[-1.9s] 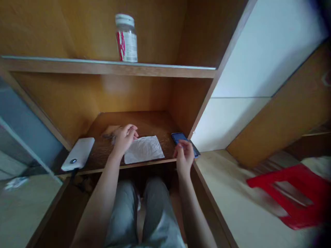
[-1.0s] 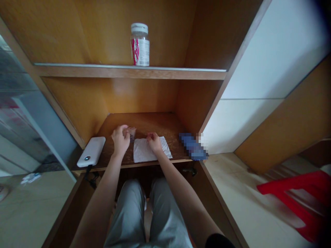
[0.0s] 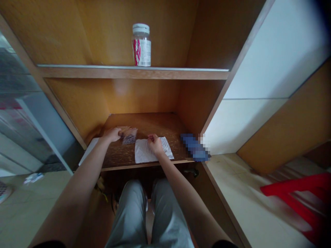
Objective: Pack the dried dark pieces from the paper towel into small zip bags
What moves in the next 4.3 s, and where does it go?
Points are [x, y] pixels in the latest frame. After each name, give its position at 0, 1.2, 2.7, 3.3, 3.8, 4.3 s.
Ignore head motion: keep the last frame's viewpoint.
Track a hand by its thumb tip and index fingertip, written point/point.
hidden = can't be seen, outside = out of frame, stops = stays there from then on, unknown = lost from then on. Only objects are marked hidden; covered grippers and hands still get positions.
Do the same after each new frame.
small clear zip bag: hidden [142, 139] [139, 146] [138, 146] [139, 144] [140, 141]
right hand: [150, 139]/[148, 136] [152, 133]/[149, 136] [146, 145]/[144, 147] [146, 144]/[144, 146] [147, 145]/[141, 145] [146, 140]/[146, 138]

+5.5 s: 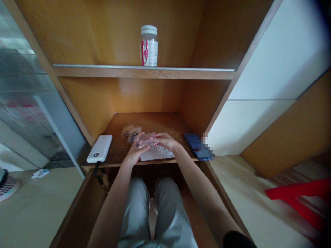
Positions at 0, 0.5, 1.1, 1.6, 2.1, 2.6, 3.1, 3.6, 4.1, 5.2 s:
small clear zip bag: [146, 141] [146, 140] [143, 140] [138, 139] [135, 141] [138, 139] [137, 136] [140, 135] [142, 135] [143, 136]
dried dark pieces: [139, 145] [138, 144] [133, 144] [130, 142] [132, 143] [139, 144] [146, 145] stops
left hand: [150, 147]/[145, 133] [147, 142]/[145, 134] [142, 143]/[141, 136] [138, 142]/[137, 137] [139, 144]/[138, 138] [143, 144]/[142, 138] [139, 139]/[136, 133] [140, 141]/[136, 134] [140, 143]/[138, 137] [139, 141]/[137, 140]
right hand: [151, 140]/[148, 139] [150, 139]/[148, 138] [153, 142]/[150, 141] [152, 148]/[150, 144] [153, 128]/[148, 126] [153, 131]/[143, 131] [151, 133]/[147, 132] [151, 134]/[150, 134] [154, 133]/[152, 134] [152, 135]/[153, 135]

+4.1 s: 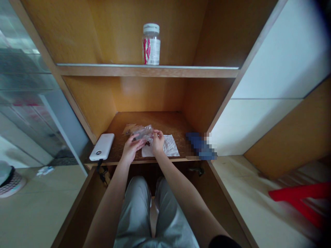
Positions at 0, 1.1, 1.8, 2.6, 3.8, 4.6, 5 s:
small clear zip bag: [143, 134] [145, 135] [146, 143] [145, 144] [146, 147] stops
left hand: [142, 141]/[140, 135] [141, 140]/[139, 138] [141, 139]/[142, 139] [140, 139]/[142, 139] stops
right hand: [155, 132]/[154, 133] [154, 133]/[154, 134] [152, 137]/[151, 138] [152, 137]/[152, 139] [149, 139]/[149, 140] stops

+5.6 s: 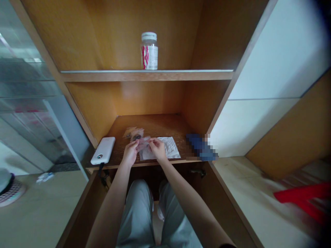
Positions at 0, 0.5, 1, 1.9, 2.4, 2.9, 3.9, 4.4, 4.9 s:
small clear zip bag: [144, 145] [151, 136] [171, 130] [173, 135] stops
small clear zip bag: hidden [129, 132] [129, 132] [129, 132] [129, 132] [131, 133] [134, 127] [144, 142] [144, 142]
left hand: [141, 141]/[143, 140] [146, 147]/[148, 150] [145, 146]/[148, 150] [144, 146]/[147, 149] [129, 132]/[129, 130] [130, 136]/[133, 134] [126, 127]/[126, 127] [142, 145]/[136, 134] [142, 146]/[140, 140]
right hand: [149, 141]/[148, 142] [157, 134]/[158, 132] [172, 131]/[172, 127] [156, 143]/[150, 141] [159, 139]/[155, 137] [159, 140]/[155, 138] [160, 140]/[156, 138] [159, 141]/[154, 139] [156, 142]/[152, 143]

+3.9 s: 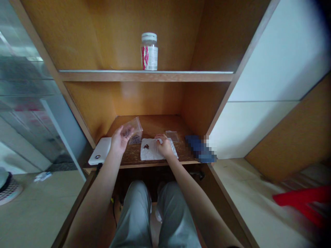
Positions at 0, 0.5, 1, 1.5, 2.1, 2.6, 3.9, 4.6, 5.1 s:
small clear zip bag: [132, 128] [142, 143] [143, 143] [143, 143] [142, 146] [141, 145] [142, 144] [140, 141] [139, 142]
dried dark pieces: [127, 133] hidden hidden hidden hidden hidden hidden [132, 146] [132, 147]
left hand: [124, 127]/[124, 127] [140, 146]/[135, 135] [140, 147]/[139, 141] [141, 147]/[140, 141] [141, 147]/[142, 146] [142, 148]/[141, 147] [139, 145]/[139, 146] [140, 148]/[141, 139] [139, 148]/[138, 137]
right hand: [159, 141]/[154, 139] [157, 142]/[153, 140] [154, 143]/[150, 144] [151, 143]/[150, 146] [146, 145]/[145, 147] [144, 147]/[144, 148] [147, 142]/[144, 143] [145, 138]/[144, 138] [144, 140]/[144, 140]

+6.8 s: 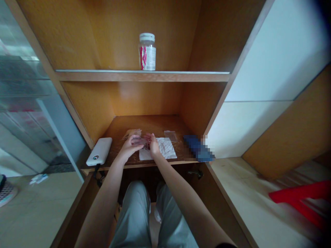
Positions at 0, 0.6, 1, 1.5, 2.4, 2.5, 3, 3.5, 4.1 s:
small clear zip bag: [139, 141] [137, 139] [140, 138] [141, 141] [141, 145] [140, 146] [140, 147] stops
left hand: [144, 146]/[141, 138] [141, 143]/[138, 136] [141, 144]/[137, 136] [139, 144]/[137, 138] stops
right hand: [154, 134]/[145, 134] [151, 135]/[148, 137] [150, 136]/[149, 137] [152, 135]/[150, 136] [147, 139]/[144, 141] [146, 140]/[143, 143] [146, 140]/[144, 142] [145, 141]/[142, 141] [143, 142]/[141, 142]

